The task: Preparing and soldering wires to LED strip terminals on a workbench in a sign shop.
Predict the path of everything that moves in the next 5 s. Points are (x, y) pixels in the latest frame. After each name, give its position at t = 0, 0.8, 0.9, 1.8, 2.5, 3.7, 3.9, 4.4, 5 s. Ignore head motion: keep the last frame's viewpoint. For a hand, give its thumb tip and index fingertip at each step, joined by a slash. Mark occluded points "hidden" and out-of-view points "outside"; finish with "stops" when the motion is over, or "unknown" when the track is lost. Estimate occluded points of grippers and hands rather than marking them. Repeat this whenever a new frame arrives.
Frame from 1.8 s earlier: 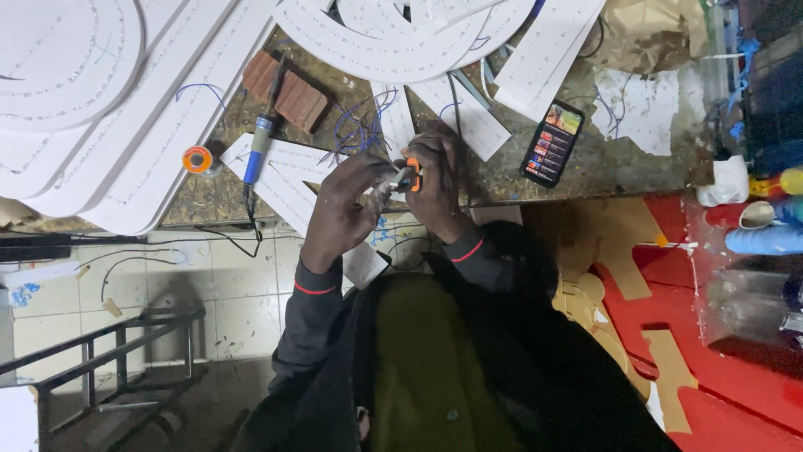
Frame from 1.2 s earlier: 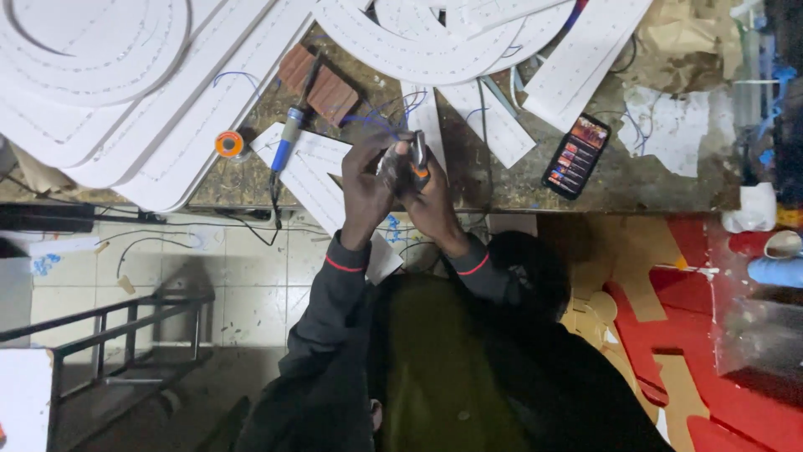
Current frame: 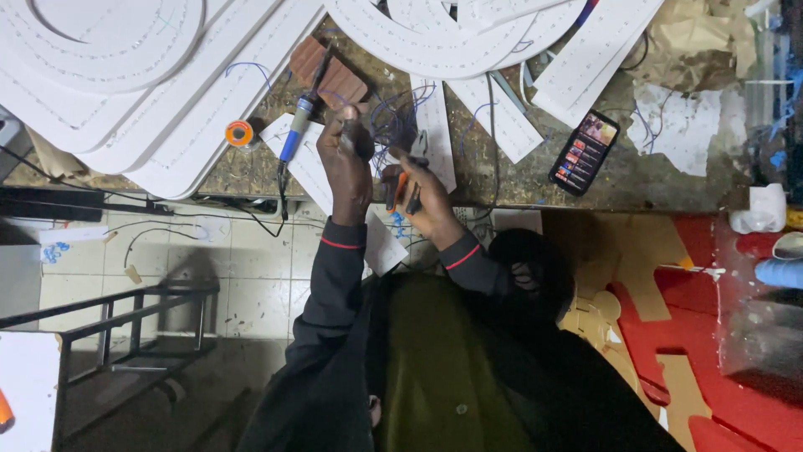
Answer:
orange and black pliers: (410, 173) (427, 134) (428, 133) (424, 151) (423, 146) (434, 166) (470, 164) (505, 171) (444, 196)
short blue wire: (374, 116) (412, 116) (412, 117) (379, 140) (375, 123) (353, 84) (406, 105) (487, 119) (511, 135)
left hand: (352, 111)/(360, 132) (401, 143)/(392, 156) (405, 147)/(400, 156) (406, 140)/(410, 136) (413, 133)/(415, 128) (363, 97)/(376, 113) (428, 107)/(431, 119) (468, 130)/(464, 118) (431, 91)/(431, 91)
right hand: (401, 157)/(389, 151) (412, 150)/(415, 124) (410, 148)/(415, 124) (391, 154)/(398, 149) (404, 155)/(409, 146) (418, 164)/(417, 163) (449, 160)/(457, 159) (489, 165)/(492, 159) (435, 215)/(428, 181)

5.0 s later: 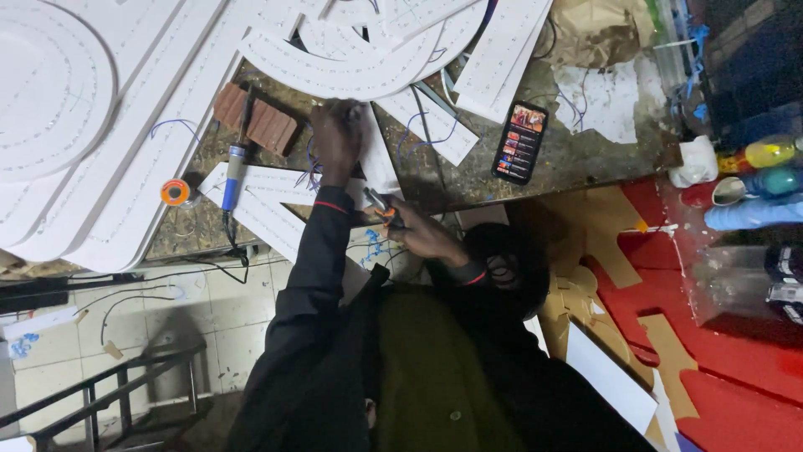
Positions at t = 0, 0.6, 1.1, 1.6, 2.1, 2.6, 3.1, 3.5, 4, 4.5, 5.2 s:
orange and black pliers: (386, 210) (367, 210) (381, 181) (390, 180) (370, 187) (362, 190) (379, 183) (367, 180) (342, 187) (360, 183) (368, 188)
short blue wire: hidden (248, 90) (267, 123) (351, 172) (339, 166) (327, 169) (343, 157) (336, 163) (355, 165) (375, 161) (285, 123)
left hand: (358, 109)/(358, 109) (252, 100)/(268, 80) (269, 127)/(271, 116) (359, 185)/(360, 176) (342, 185)/(345, 178) (343, 194)/(345, 189) (350, 197)/(364, 187) (350, 172)/(339, 182) (296, 168)/(315, 168) (334, 149)/(355, 162) (277, 152)/(291, 158)
right hand: (381, 231)/(368, 199) (364, 226)/(360, 225) (369, 196)/(361, 182) (374, 191)/(375, 160) (352, 194)/(349, 177) (350, 186)/(345, 162) (379, 166)/(366, 155) (350, 180)/(354, 165) (325, 207)/(321, 186) (345, 207)/(344, 183) (346, 197)/(346, 166)

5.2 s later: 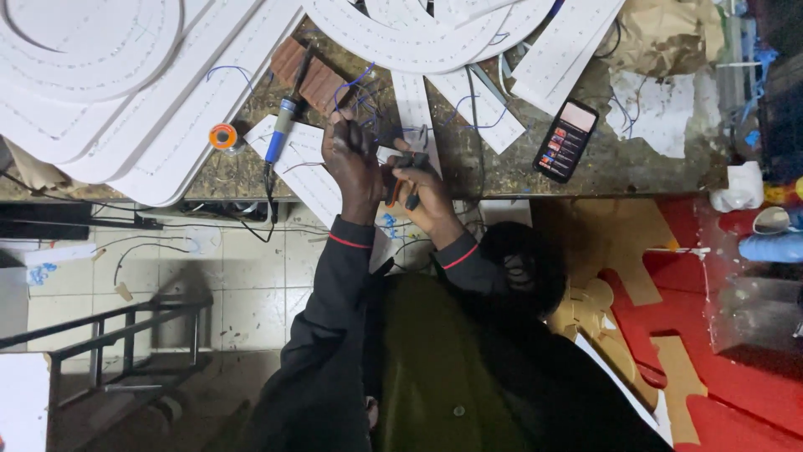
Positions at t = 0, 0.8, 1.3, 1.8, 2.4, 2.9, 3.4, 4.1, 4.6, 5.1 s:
orange and black pliers: (414, 166) (386, 155) (403, 152) (421, 150) (391, 142) (408, 129) (419, 121) (384, 144) (428, 172) (500, 170)
short blue wire: (351, 85) (347, 118) (389, 125) (355, 101) (357, 106) (373, 114) (394, 113) (336, 95) (358, 89) (475, 97)
left hand: (338, 113)/(351, 121) (329, 123)/(348, 126) (361, 122)/(379, 129) (331, 115)/(348, 137) (326, 128)/(347, 136) (352, 127)/(368, 148) (359, 129)/(349, 133) (348, 109)/(364, 122) (349, 93)/(357, 117) (466, 120)/(462, 108)
right hand: (393, 170)/(395, 141) (369, 164)/(375, 134) (391, 162)/(389, 141) (413, 133)/(418, 140) (368, 150)/(378, 123) (389, 135)/(395, 121) (395, 124)/(403, 115) (369, 165)/(364, 134) (411, 167)/(431, 157) (491, 158)/(499, 143)

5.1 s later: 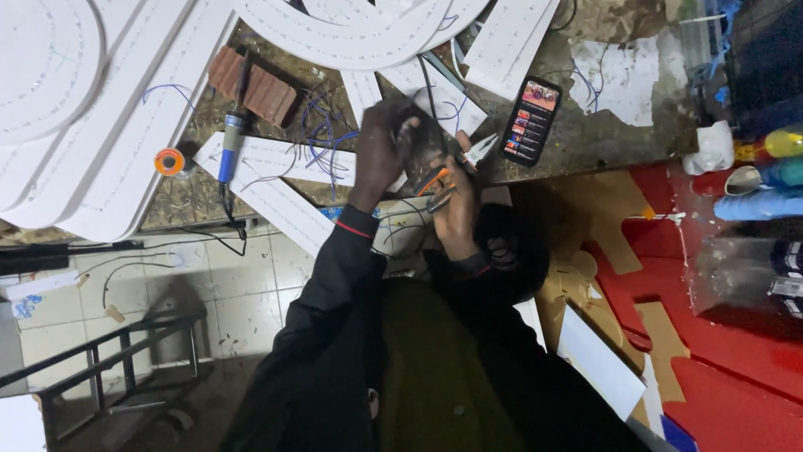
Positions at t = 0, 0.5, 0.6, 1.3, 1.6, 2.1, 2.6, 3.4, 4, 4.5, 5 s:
orange and black pliers: (457, 168) (385, 196) (385, 190) (369, 182) (383, 176) (357, 179) (362, 189) (338, 175) (362, 187) (364, 176) (356, 158)
short blue wire: (414, 100) (425, 117) stops
short blue wire: hidden hidden hidden (280, 124) (316, 184) (316, 153) (324, 154) (274, 180) (180, 130) (304, 128) (335, 162)
left hand: (415, 120)/(410, 107) (360, 137)/(361, 125) (352, 133)/(356, 120) (222, 120)/(230, 119) (290, 149)/(294, 143) (343, 181)/(341, 168) (340, 201)/(344, 189) (299, 156)/(312, 160) (203, 135)/(225, 145) (314, 147)/(298, 187) (323, 186)/(322, 195)
right hand: (445, 158)/(454, 139) (378, 216)/(368, 193) (374, 210)/(364, 182) (354, 193)/(353, 171) (365, 184)/(364, 163) (342, 172)/(341, 147) (353, 166)/(352, 158) (317, 194)/(315, 175) (346, 180)/(361, 165) (344, 175)/(344, 175) (346, 180)/(340, 150)

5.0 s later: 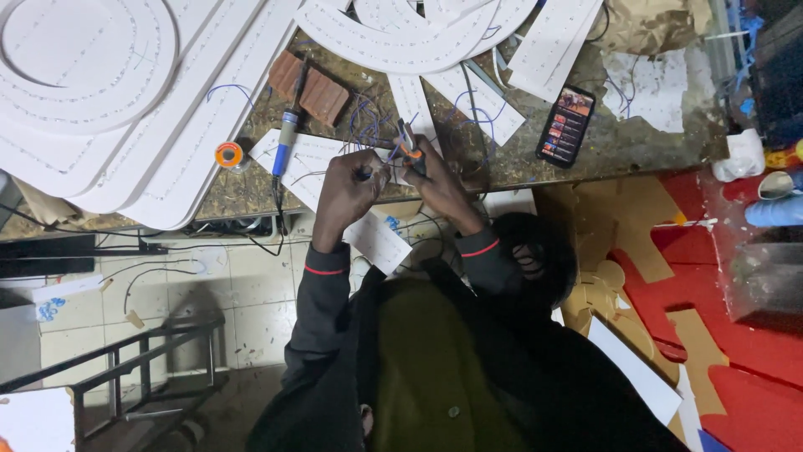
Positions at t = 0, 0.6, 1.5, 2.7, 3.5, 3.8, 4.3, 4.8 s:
orange and black pliers: (412, 149) (421, 146) (392, 163) (484, 169) (449, 188) (440, 176) (446, 178) (421, 166)
short blue wire: (391, 153) (390, 148) (355, 110) hidden (459, 117) (459, 117) (459, 117) hidden
thin dark wire: hidden hidden hidden hidden hidden (387, 148) (387, 142) (410, 114)
left hand: (383, 173)/(381, 181) (355, 132)/(325, 118) (368, 132)/(380, 143) (424, 121)/(426, 122) (395, 176)/(400, 162) (389, 171)/(396, 139) (392, 151)/(389, 143) (411, 161)/(410, 152)
right hand: (401, 170)/(397, 141) (409, 160)/(408, 149) (381, 185)/(377, 159) (473, 163)/(469, 149) (435, 201)/(428, 181) (423, 191)/(421, 171) (434, 189)/(430, 168) (408, 165)/(407, 141)

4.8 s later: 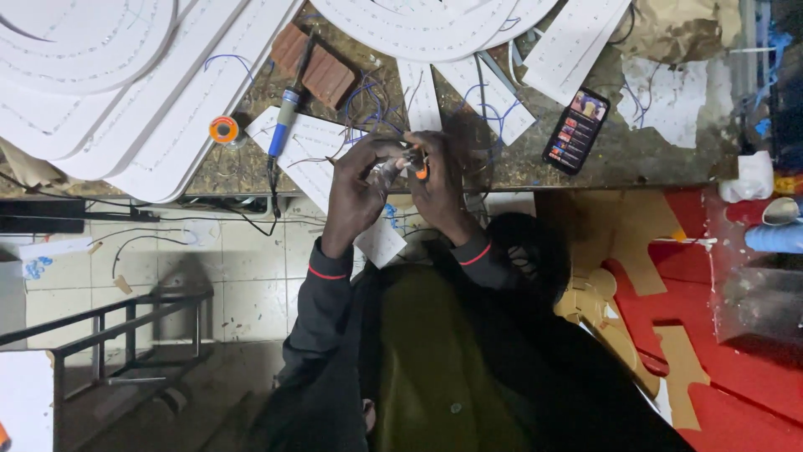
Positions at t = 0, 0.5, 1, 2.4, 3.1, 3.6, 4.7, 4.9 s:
orange and black pliers: (417, 162) (414, 167) (408, 170) (415, 155) (419, 149) (451, 159) (421, 147) (421, 150)
thin dark wire: (409, 107) (407, 109) (403, 111) (372, 110) (384, 96) (416, 135) (393, 159) (392, 153)
left hand: (406, 158)/(405, 148) (396, 172)/(399, 167) (388, 171)/(396, 171) (385, 118)/(401, 129) (395, 93)/(409, 124) (374, 88)/(385, 99) (391, 166)/(389, 177) (380, 162)/(387, 173)
right hand: (404, 160)/(405, 135) (392, 171)/(407, 136) (400, 156)/(404, 144) (381, 171)/(385, 146) (407, 162)/(404, 140) (440, 155)/(441, 132) (413, 167)/(404, 141) (408, 165)/(403, 143)

